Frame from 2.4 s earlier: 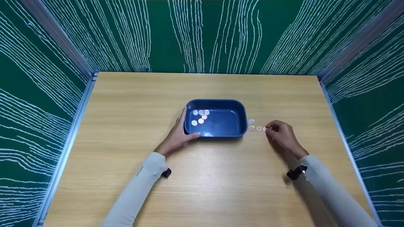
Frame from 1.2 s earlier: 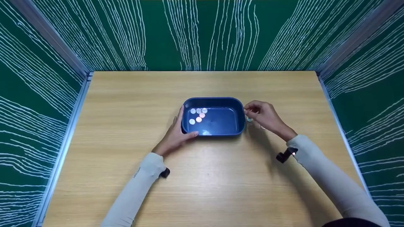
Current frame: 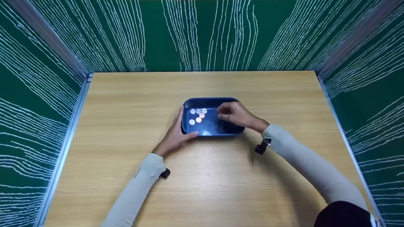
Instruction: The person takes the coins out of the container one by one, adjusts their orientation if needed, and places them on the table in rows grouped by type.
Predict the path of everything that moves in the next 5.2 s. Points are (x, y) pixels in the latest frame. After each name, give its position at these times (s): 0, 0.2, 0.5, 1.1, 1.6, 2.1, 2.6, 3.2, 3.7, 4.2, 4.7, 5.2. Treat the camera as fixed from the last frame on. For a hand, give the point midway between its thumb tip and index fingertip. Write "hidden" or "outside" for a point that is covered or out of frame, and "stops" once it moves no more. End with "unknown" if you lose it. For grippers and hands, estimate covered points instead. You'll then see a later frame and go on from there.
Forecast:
copper coin: (198, 120) (198, 120) (198, 120) (198, 120) (198, 120) (199, 121) (201, 124) (208, 123) (217, 121) (226, 117) (242, 115) (260, 118)
right hand: (226, 114) (221, 115) (218, 117) (208, 119) (207, 119) (206, 120) (209, 123) (217, 121) (226, 120) (235, 116) (251, 113) (268, 117)

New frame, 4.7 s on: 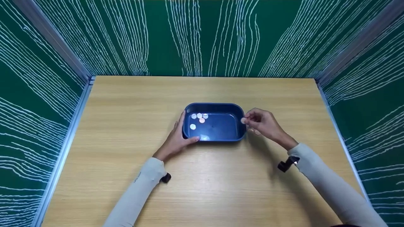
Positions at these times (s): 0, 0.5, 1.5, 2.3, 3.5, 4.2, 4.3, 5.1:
copper coin: (244, 120) (260, 124) (271, 132) hidden hidden hidden hidden (271, 132)
right hand: (252, 119) (269, 123) (279, 130) (272, 121) (238, 113) (223, 115) (222, 115) (213, 116)

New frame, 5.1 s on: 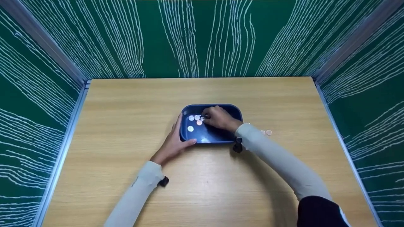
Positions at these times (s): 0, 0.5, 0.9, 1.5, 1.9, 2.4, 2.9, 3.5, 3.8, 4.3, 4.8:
silver coin: (203, 118) (206, 125) (211, 126) (218, 127) (230, 123) (246, 120) (254, 123) (254, 125) (254, 125) hidden hidden
right hand: (211, 118) (214, 125) (216, 128) (226, 126) (237, 121) (255, 119) (264, 122) (263, 123) (264, 123) (257, 118) (240, 117)

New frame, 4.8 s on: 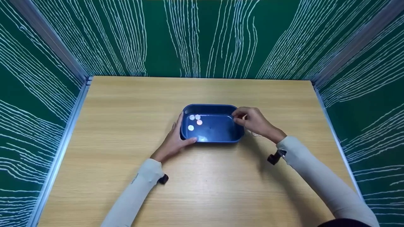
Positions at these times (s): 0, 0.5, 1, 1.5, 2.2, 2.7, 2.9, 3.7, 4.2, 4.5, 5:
silver coin: (191, 128) (191, 128) (191, 128) (191, 128) (191, 128) (190, 128) (192, 129) (213, 122) (230, 121) (239, 120) (253, 121)
right hand: (241, 117) (227, 121) (214, 123) (203, 123) (199, 126) (199, 127) (199, 127) (222, 123) (238, 121) (247, 118) (263, 119)

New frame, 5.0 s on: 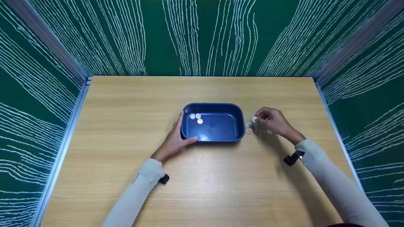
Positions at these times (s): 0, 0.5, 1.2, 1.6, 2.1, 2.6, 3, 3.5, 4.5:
silver coin: (254, 119) (263, 125) stops
right hand: (264, 117) (271, 124) (267, 119) (253, 115) (232, 118) (220, 120) (212, 119) (207, 120) (212, 126)

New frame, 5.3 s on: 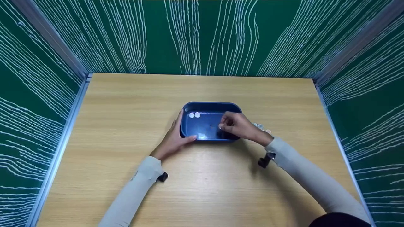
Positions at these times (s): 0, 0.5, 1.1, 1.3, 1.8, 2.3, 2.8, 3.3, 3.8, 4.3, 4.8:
copper coin: (221, 126) (232, 125) (255, 123) (264, 123) (272, 129) (274, 131) stops
right hand: (228, 125) (239, 124) (264, 122) (271, 122) (281, 127) (282, 128) (281, 127) (265, 118) (246, 113) (232, 113) (220, 116)

